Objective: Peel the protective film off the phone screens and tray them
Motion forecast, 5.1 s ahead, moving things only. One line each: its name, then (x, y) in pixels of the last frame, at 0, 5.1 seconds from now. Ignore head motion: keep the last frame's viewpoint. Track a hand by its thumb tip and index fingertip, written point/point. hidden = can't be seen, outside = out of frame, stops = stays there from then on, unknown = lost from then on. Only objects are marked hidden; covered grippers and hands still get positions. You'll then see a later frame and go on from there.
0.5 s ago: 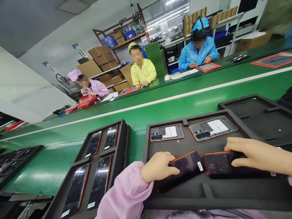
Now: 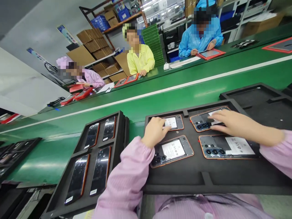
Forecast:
orange-framed phone: (167, 124) (174, 139)
orange-framed phone: (212, 119) (225, 135)
left hand: (168, 129)/(165, 125) (169, 129)/(165, 134)
right hand: (210, 127)/(207, 121) outside

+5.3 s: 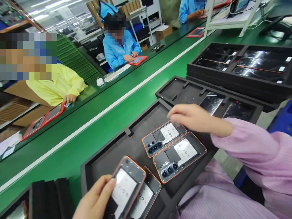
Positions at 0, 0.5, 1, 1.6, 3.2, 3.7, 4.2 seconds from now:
orange-framed phone: (124, 190) (137, 206) (114, 177) (133, 165) (146, 168) (129, 199) (124, 215)
orange-framed phone: (164, 137) (164, 137) (179, 155) (140, 173) (161, 193) (139, 186) (134, 197)
orange-framed phone: (145, 196) (144, 211) (120, 178) (138, 163) (154, 173) (137, 188) (134, 202)
orange-framed phone: (180, 157) (180, 157) (186, 161) (140, 166) (159, 181) (140, 185) (136, 198)
left hand: (113, 180)/(113, 187) (131, 191)/(129, 207) (103, 166)/(106, 169) (134, 156)/(140, 149) outside/(106, 191) (97, 173)/(107, 160) (106, 163)/(113, 162)
right hand: (170, 113)/(169, 117) (155, 132)/(163, 129) (174, 157)/(171, 153) (145, 156)/(133, 155) (151, 156)/(145, 156) (133, 211)/(119, 183) (128, 194)/(126, 178)

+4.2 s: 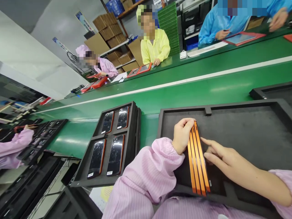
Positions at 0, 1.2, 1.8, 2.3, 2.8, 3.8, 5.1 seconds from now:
orange-framed phone: (191, 161) (220, 152) (227, 169) (228, 172) (231, 161) (209, 160) (207, 155)
orange-framed phone: (203, 158) (231, 172) (243, 204) (245, 211) (241, 193) (192, 162) (189, 157)
orange-framed phone: (195, 160) (223, 159) (235, 185) (236, 190) (235, 174) (203, 161) (201, 156)
orange-framed phone: (199, 159) (227, 165) (239, 195) (241, 200) (239, 184) (198, 161) (195, 156)
left hand: (194, 119)/(195, 122) (227, 179)/(207, 142) (215, 182)/(216, 161) (218, 178)/(212, 164) (220, 176)/(218, 159) (188, 141)/(191, 123) (192, 139)/(190, 123)
right hand: (204, 152)/(194, 140) (222, 169)/(228, 152) (233, 198)/(242, 176) (236, 204)/(243, 181) outside/(244, 169) (197, 131)/(188, 127) (196, 135)/(187, 124)

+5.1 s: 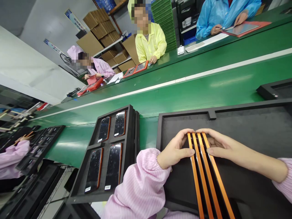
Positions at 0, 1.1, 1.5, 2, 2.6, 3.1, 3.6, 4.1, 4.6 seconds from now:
orange-framed phone: (217, 173) (219, 178) (218, 179) (232, 178) hidden hidden hidden hidden hidden
orange-framed phone: (195, 175) (194, 178) (195, 177) (206, 177) (246, 202) (240, 178) (227, 167) (218, 161) (271, 131)
orange-framed phone: (209, 175) (211, 178) (210, 177) (224, 176) hidden hidden hidden hidden hidden
orange-framed phone: (202, 175) (201, 177) (202, 178) (217, 180) hidden hidden hidden hidden (230, 182)
left hand: (198, 153)/(194, 132) (199, 159)/(195, 132) (203, 159)/(194, 129) outside/(210, 199) (243, 198)/(237, 160) (244, 206)/(237, 162) (220, 157)/(215, 149) (207, 145)/(208, 139) (213, 150)/(208, 146)
right hand: (202, 149)/(190, 132) (203, 158)/(188, 132) (199, 155)/(191, 130) (194, 154)/(200, 125) (243, 149)/(225, 121) (252, 175)/(236, 175) (246, 196)/(224, 193) (220, 133)/(226, 136) (257, 129)/(240, 119)

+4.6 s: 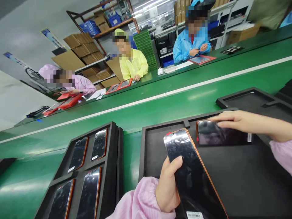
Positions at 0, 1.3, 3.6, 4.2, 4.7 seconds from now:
orange-framed phone: (224, 133) (214, 125) stops
orange-framed phone: hidden hidden (196, 180) (191, 177) (192, 172)
orange-framed phone: (194, 179) (195, 178) (231, 149) stops
left hand: (184, 156)/(184, 153) (191, 161)/(188, 151) (193, 171)/(188, 152) (188, 155)/(188, 150) (186, 153)/(188, 149)
right hand: (215, 132)/(206, 126) (210, 195)/(198, 203) (214, 193)/(200, 193) (210, 157)/(193, 172) (193, 137)/(197, 142)

